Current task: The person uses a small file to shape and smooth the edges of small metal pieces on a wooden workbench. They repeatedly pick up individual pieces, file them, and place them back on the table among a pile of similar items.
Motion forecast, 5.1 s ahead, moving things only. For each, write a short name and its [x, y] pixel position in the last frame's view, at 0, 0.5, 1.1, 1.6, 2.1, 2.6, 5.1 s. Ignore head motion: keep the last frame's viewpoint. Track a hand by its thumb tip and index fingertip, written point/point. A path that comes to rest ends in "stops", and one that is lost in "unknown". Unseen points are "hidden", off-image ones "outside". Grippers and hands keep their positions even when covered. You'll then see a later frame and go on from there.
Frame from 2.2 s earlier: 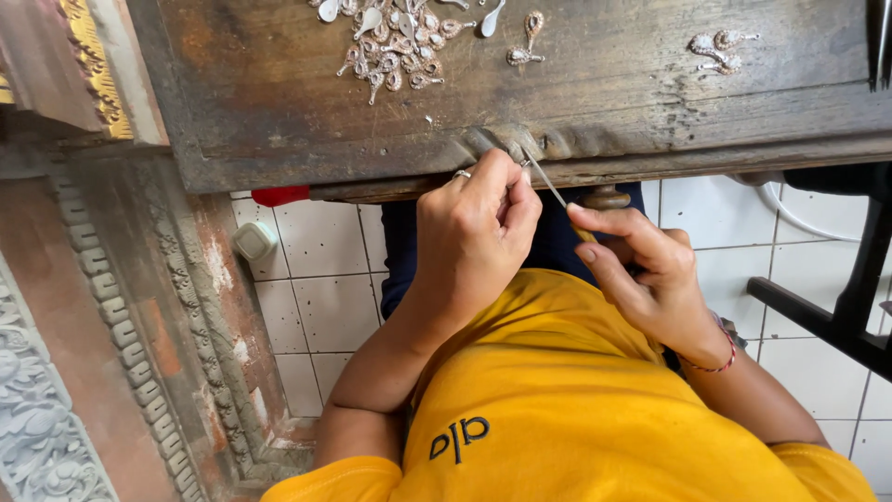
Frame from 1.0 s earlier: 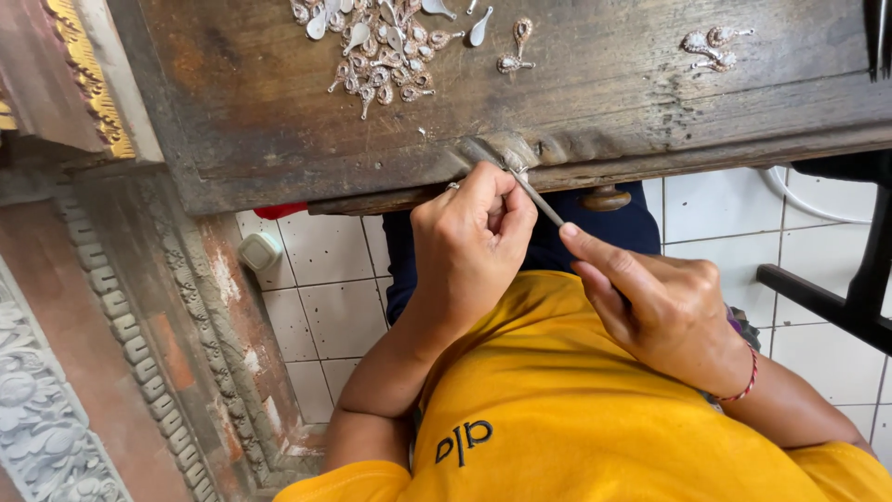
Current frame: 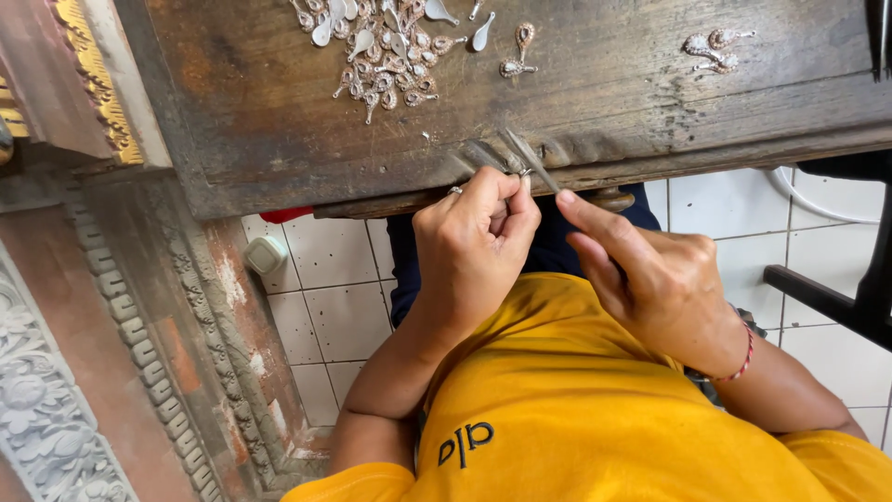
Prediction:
small file with wooden handle: [556, 191] [549, 180] [634, 170] [630, 199] [661, 168] [652, 185] [766, 101]
teardrop-shaped silver piece: [521, 173] [523, 171] [581, 202] [584, 221] [598, 203] [591, 211] outside
left hand: [521, 184]/[514, 210] [524, 186]/[518, 204] [579, 225]/[572, 231] [583, 239]/[578, 242] [574, 237]/[588, 217] [577, 219]/[583, 220] [483, 458]/[575, 439]
right hand: [581, 241]/[569, 200] [567, 214]/[554, 176] [597, 203]/[588, 179] [592, 225]/[585, 211] [613, 211]/[610, 188] [599, 225]/[603, 197] [726, 129]/[738, 108]

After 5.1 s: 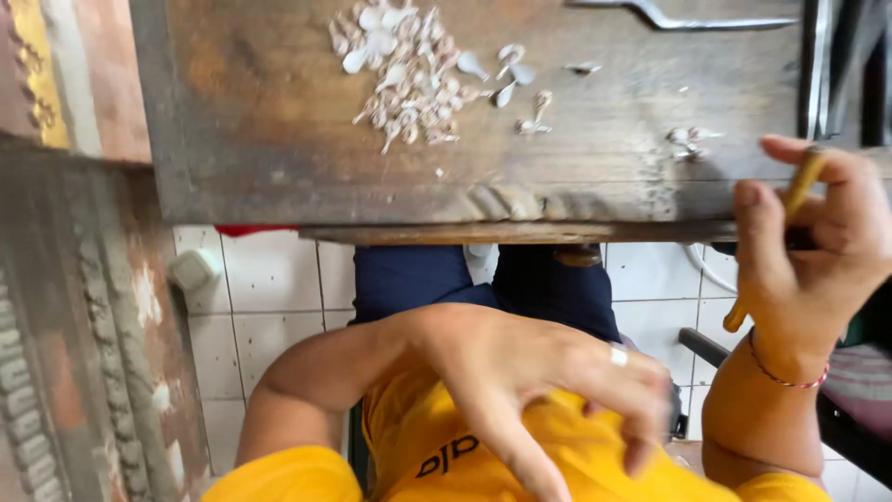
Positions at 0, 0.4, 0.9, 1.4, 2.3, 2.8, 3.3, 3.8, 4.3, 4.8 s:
small file with wooden handle: [813, 156] [787, 63] [835, 40] [846, 46] outside [688, 239] [728, 208] [718, 176] [691, 176] [669, 192]
teardrop-shaped silver piece: [677, 137] [677, 137] hidden hidden hidden [599, 210] [595, 203] [579, 190] [574, 197] [564, 161]
left hand: [555, 476]/[633, 461] [498, 286]/[483, 291] [413, 237]/[402, 249] [367, 256]/[360, 237] [500, 306]/[503, 298] [629, 231]/[644, 224] [633, 197]/[647, 198] [619, 190]/[610, 193] [617, 199]/[610, 187] [598, 162]/[600, 163]
right hand: [768, 175]/[783, 158] [760, 97]/[793, 72] [807, 65]/[826, 116] [806, 69]/[806, 100] [796, 188]/[787, 183] [640, 221]/[640, 212] [652, 201]/[661, 193] [652, 191]/[658, 175] [632, 194]/[629, 190] [656, 228]/[678, 174]

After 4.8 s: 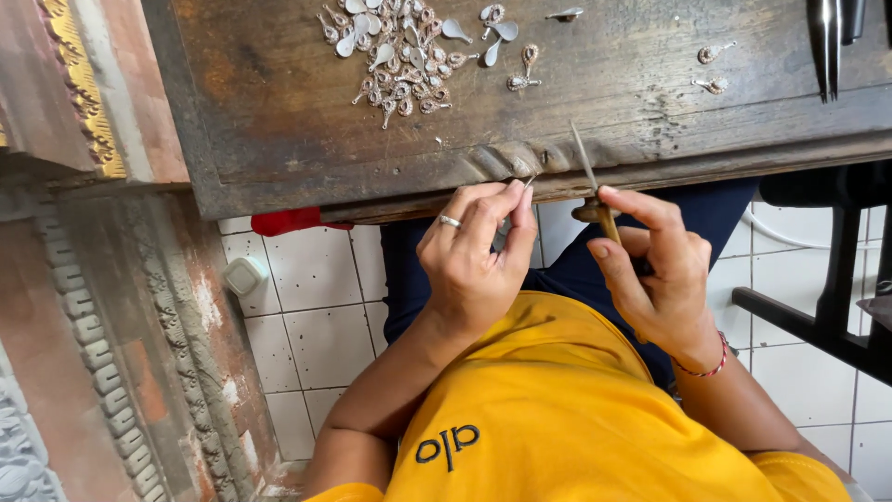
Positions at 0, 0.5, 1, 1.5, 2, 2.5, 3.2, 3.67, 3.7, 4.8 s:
small file with wooden handle: [599, 199] [576, 217] [549, 195] [598, 163] [561, 211] [562, 223] [551, 190] [555, 197] [548, 190] [547, 204]
left hand: [524, 188]/[525, 189] [521, 180]/[527, 188] [521, 176]/[521, 203] [511, 184]/[521, 203] [518, 177]/[519, 207] [522, 174]/[518, 207] [521, 175]/[526, 194] [517, 178]/[522, 206] stops
right hand: [597, 232]/[603, 183] [587, 250]/[576, 210] [573, 231]/[548, 205] [605, 209]/[599, 170] [584, 248]/[566, 217] [582, 254]/[569, 223] [573, 236]/[559, 199] [580, 241]/[562, 205] [576, 237]/[558, 201] [576, 248]/[556, 212]

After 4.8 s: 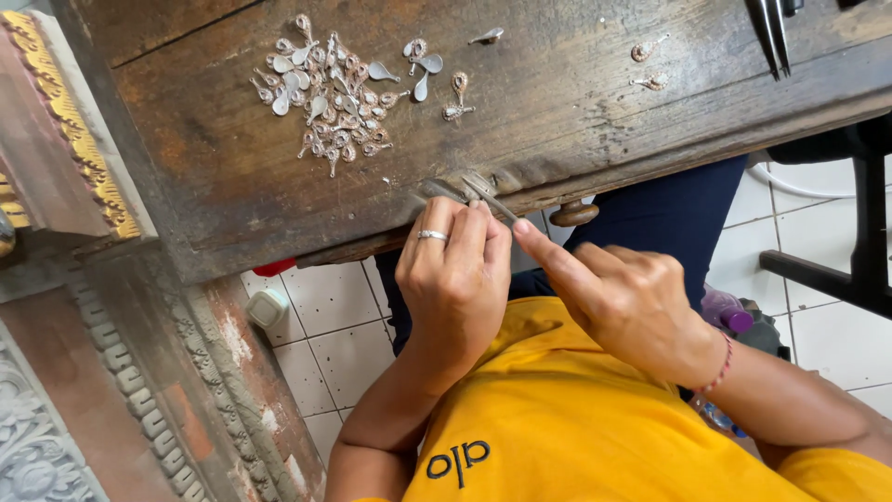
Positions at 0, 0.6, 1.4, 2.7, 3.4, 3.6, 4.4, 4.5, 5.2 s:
small file with wooden handle: [514, 222] [525, 191] [561, 183] [513, 226] [514, 214] [528, 225] [502, 192] [513, 200] [585, 185]
teardrop-shaped silver piece: [477, 202] [471, 203] [482, 207] [480, 204] [479, 201] [481, 202] [481, 198] [482, 199] [497, 217]
left hand: [471, 202]/[477, 236] [464, 209]/[472, 238] [472, 224]/[475, 236] [474, 214]/[476, 233] [474, 214]/[475, 231] [472, 215]/[474, 234] [477, 213]/[475, 234] [474, 214]/[474, 233] [496, 231]/[490, 252]
right hand: [551, 261]/[523, 229] [548, 241]/[541, 192] [541, 222]/[543, 175] [548, 263]/[524, 231] [546, 255]/[526, 223] [557, 263]/[536, 233] [545, 235]/[513, 204] [547, 240]/[521, 209] [553, 224]/[547, 189]

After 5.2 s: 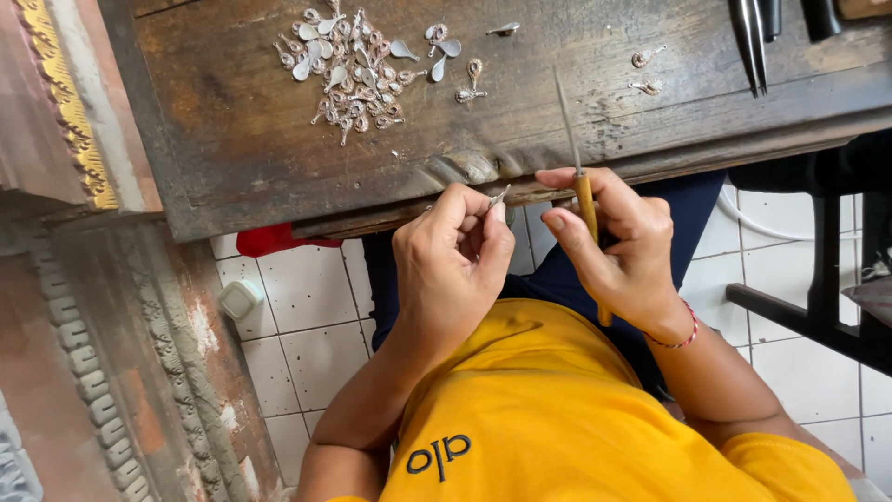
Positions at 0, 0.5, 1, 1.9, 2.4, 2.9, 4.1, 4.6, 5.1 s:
small file with wooden handle: [581, 177] [569, 156] [535, 190] [517, 147] [533, 202] [539, 139] [501, 185] [498, 187] [492, 185]
teardrop-shaped silver piece: [498, 198] [517, 207] [466, 143] [470, 148] [461, 145] [472, 160] [478, 181] stops
left hand: [496, 211]/[488, 231] [519, 223]/[506, 200] [465, 150]/[472, 156] [474, 162]/[473, 163] [464, 160]/[464, 168] [470, 171]/[465, 180] [472, 187]/[477, 210] stops
right hand: [549, 212]/[545, 179] [531, 195]/[523, 191] [557, 239]/[540, 189] [544, 208]/[524, 158] [559, 258]/[543, 214] [551, 198]/[540, 146] [525, 231]/[508, 193] [528, 232]/[506, 203] [529, 232]/[499, 198]

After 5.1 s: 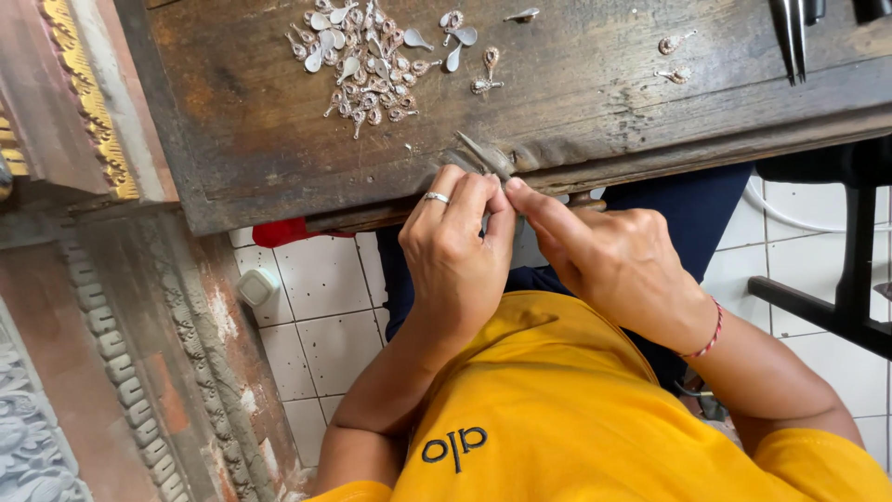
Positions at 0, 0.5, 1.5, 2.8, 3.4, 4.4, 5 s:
small file with wooden handle: [507, 181] [535, 161] [547, 156] [514, 197] [524, 210] [532, 200] [542, 207]
teardrop-shaped silver piece: [492, 176] [509, 201] [497, 185] [497, 184] [494, 184] [492, 211] [496, 181]
left hand: [483, 186]/[489, 205] [500, 214]/[501, 205] [497, 198]/[493, 204] [489, 188]/[492, 212] [491, 189]/[492, 212] [490, 221]/[493, 222] [492, 192]/[494, 208]
right hand: [546, 229]/[515, 194] [520, 194]/[514, 186] [533, 195]/[536, 156] [544, 239]/[526, 205] [549, 248]/[531, 214] [510, 219]/[505, 221] [544, 243]/[544, 197]

